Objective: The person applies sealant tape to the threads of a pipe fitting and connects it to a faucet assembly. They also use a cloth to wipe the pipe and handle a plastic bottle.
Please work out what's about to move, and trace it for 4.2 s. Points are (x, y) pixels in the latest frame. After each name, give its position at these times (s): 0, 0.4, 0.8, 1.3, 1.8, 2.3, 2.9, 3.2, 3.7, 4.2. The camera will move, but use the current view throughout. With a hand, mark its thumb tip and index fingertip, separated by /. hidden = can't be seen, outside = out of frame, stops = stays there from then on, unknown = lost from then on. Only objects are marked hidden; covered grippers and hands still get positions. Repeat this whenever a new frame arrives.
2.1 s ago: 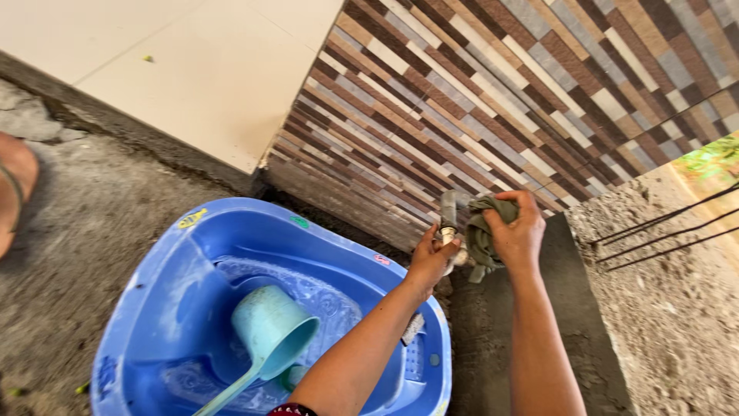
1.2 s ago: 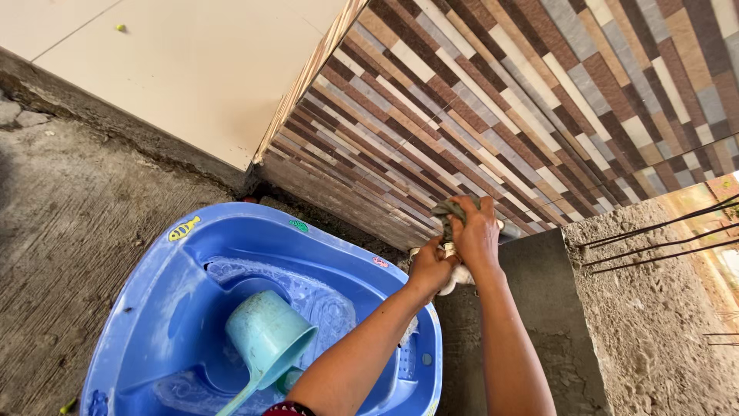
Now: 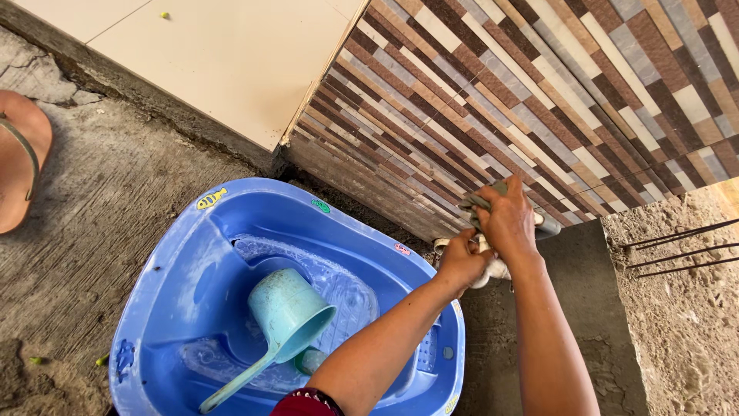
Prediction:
olive green cloth: (487, 199) (490, 194) (532, 218) (492, 209) (513, 205) (541, 236) (506, 228) (500, 217) (530, 209) (501, 210)
left hand: (495, 255)/(479, 232) (494, 252)/(479, 228) (499, 247)/(489, 231) (501, 254)/(491, 241) (498, 252)/(492, 238) (500, 251)/(480, 228) (496, 255)/(472, 226) (495, 259)/(474, 230) (493, 248)/(473, 215) (518, 226)/(490, 182)
right hand: (477, 210)/(477, 195) (486, 189)/(493, 176) (540, 197)/(548, 180) (492, 225)/(486, 209) (467, 191)/(466, 192) (546, 212)/(550, 203) (495, 230)/(499, 215) (494, 208)/(498, 195) (552, 184)/(559, 172) (545, 215)/(531, 185)

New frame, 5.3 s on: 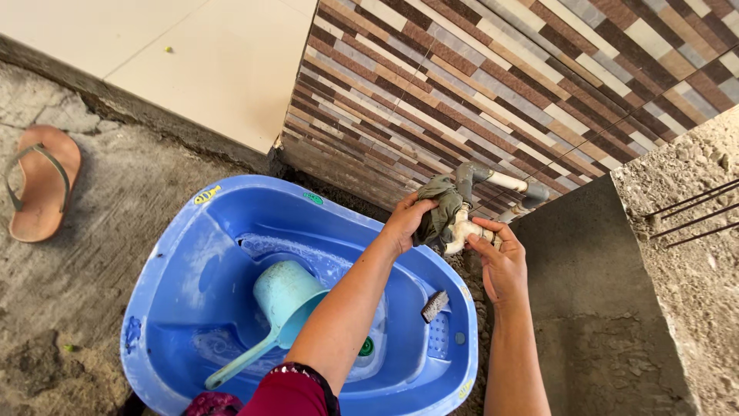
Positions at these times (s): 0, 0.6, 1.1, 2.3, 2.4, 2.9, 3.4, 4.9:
olive green cloth: (438, 208) (440, 183) (413, 197) (433, 190) (422, 189) (436, 223) (441, 207) (438, 205)
left hand: (435, 202)/(439, 195) (437, 181)/(433, 174) (416, 188)/(394, 177) (427, 174)/(420, 173) (414, 170)/(407, 173) (442, 211)/(447, 205) (446, 190)/(444, 187) (449, 196)/(439, 187)

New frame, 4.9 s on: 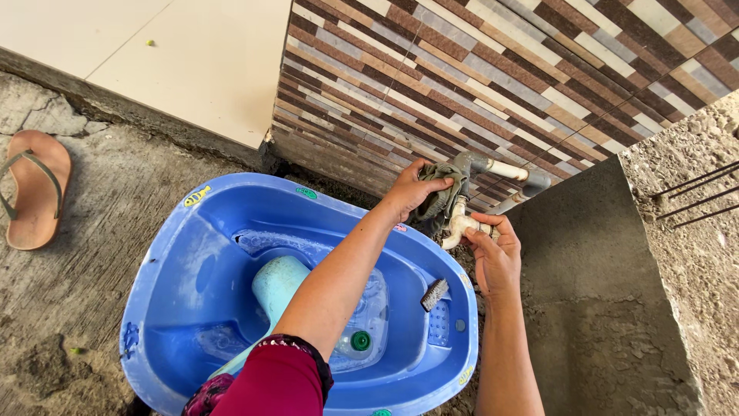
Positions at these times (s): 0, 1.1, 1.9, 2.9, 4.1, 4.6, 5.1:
olive green cloth: (440, 192) (416, 160) (458, 172) (413, 155) (446, 180) (449, 190) (444, 193)
white plastic faucet: (463, 224) (465, 226) (463, 225) (463, 217) (485, 212) (492, 211) (483, 208)
left hand: (451, 183)/(441, 172) (427, 151)/(409, 140) (467, 186)/(444, 152) (420, 148)/(383, 140) (450, 189)/(435, 157) (453, 194)/(439, 167) (451, 197)/(433, 170)
right hand: (472, 229)/(475, 218) (474, 231)/(478, 218) (472, 230)/(477, 218) (470, 224)/(475, 210) (477, 217)/(494, 203) (481, 219)/(501, 200) (474, 218)/(496, 197)

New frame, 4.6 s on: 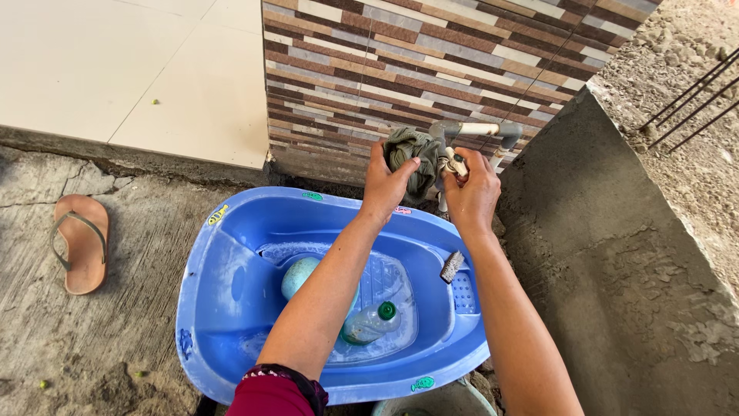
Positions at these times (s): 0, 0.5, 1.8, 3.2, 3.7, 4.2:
olive green cloth: (413, 157) (412, 163) (451, 186) (448, 182) (457, 192) (458, 179)
white plastic faucet: (454, 164) (447, 164) (433, 150) (427, 158) (434, 161) (441, 155)
left hand: (417, 159)/(401, 142) (418, 163)/(399, 147) (435, 183)/(425, 157) (432, 187)/(424, 161) (437, 188)/(427, 159) (440, 186)/(435, 155)
right hand: (447, 174)/(457, 152) (442, 175)/(453, 151) (442, 186)/(457, 168) (436, 176)/(441, 174) (471, 176)/(478, 163) (435, 172)/(455, 169)

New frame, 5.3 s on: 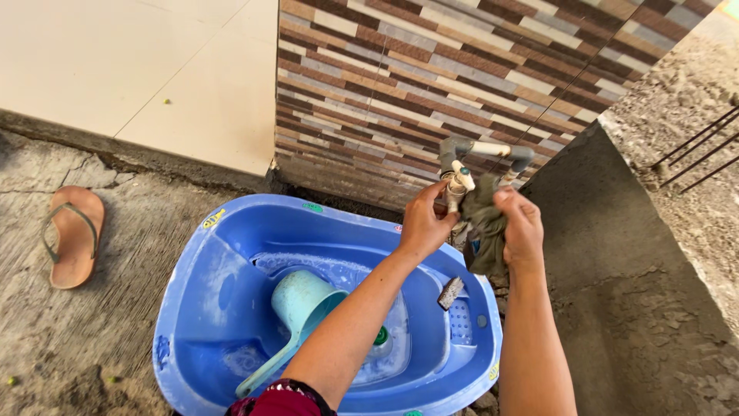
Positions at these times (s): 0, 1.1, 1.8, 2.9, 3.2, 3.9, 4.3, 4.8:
olive green cloth: (486, 225) (478, 222) (480, 215) (474, 215) (485, 235) (470, 213) (474, 237) (463, 226)
left hand: (456, 214)/(447, 180) (455, 217)/(449, 182) (457, 215)/(450, 183) (462, 222)/(453, 188) (456, 220)/(447, 187) (457, 221)/(452, 190) (444, 216)/(450, 192) (440, 213)/(446, 186)
right hand: (500, 194)/(492, 194) (467, 194)/(469, 180) (480, 206)/(496, 193) (481, 187)/(481, 180) (524, 213)/(513, 204) (473, 194)/(478, 188) (494, 218)/(496, 208) (450, 207)/(475, 198)

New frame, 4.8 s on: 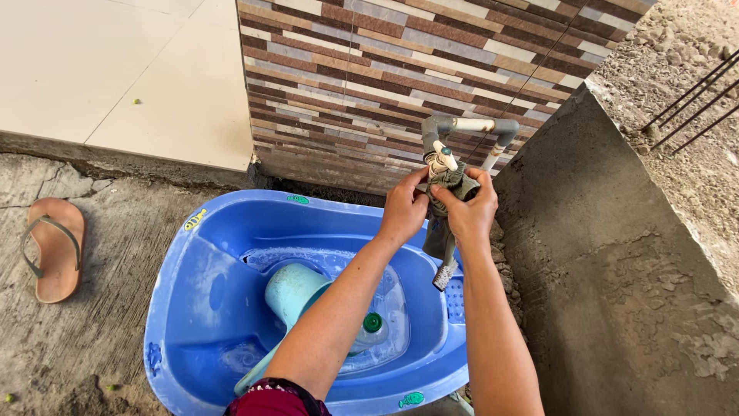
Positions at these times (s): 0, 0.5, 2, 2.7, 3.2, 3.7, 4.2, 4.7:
olive green cloth: (448, 206) (445, 210) (443, 209) (449, 231) (452, 194) (447, 203) (446, 217) (456, 226)
white plastic faucet: (441, 161) (439, 165) (440, 162) (443, 170) (449, 162) (447, 162) (449, 165) (456, 171)
left hand: (423, 194)/(428, 166) (423, 196)/(427, 168) (421, 177)/(429, 168) (429, 184)/(434, 169) (425, 180)/(435, 169) (423, 179)/(432, 170) (420, 179)/(433, 170) (439, 200)/(438, 174)
right hand: (433, 187)/(458, 176) (447, 189)/(460, 177) (441, 185)/(453, 180) (476, 207)/(470, 200) (433, 194)/(458, 188) (444, 184)/(456, 184) (454, 186)/(456, 181) (474, 206)/(474, 197)

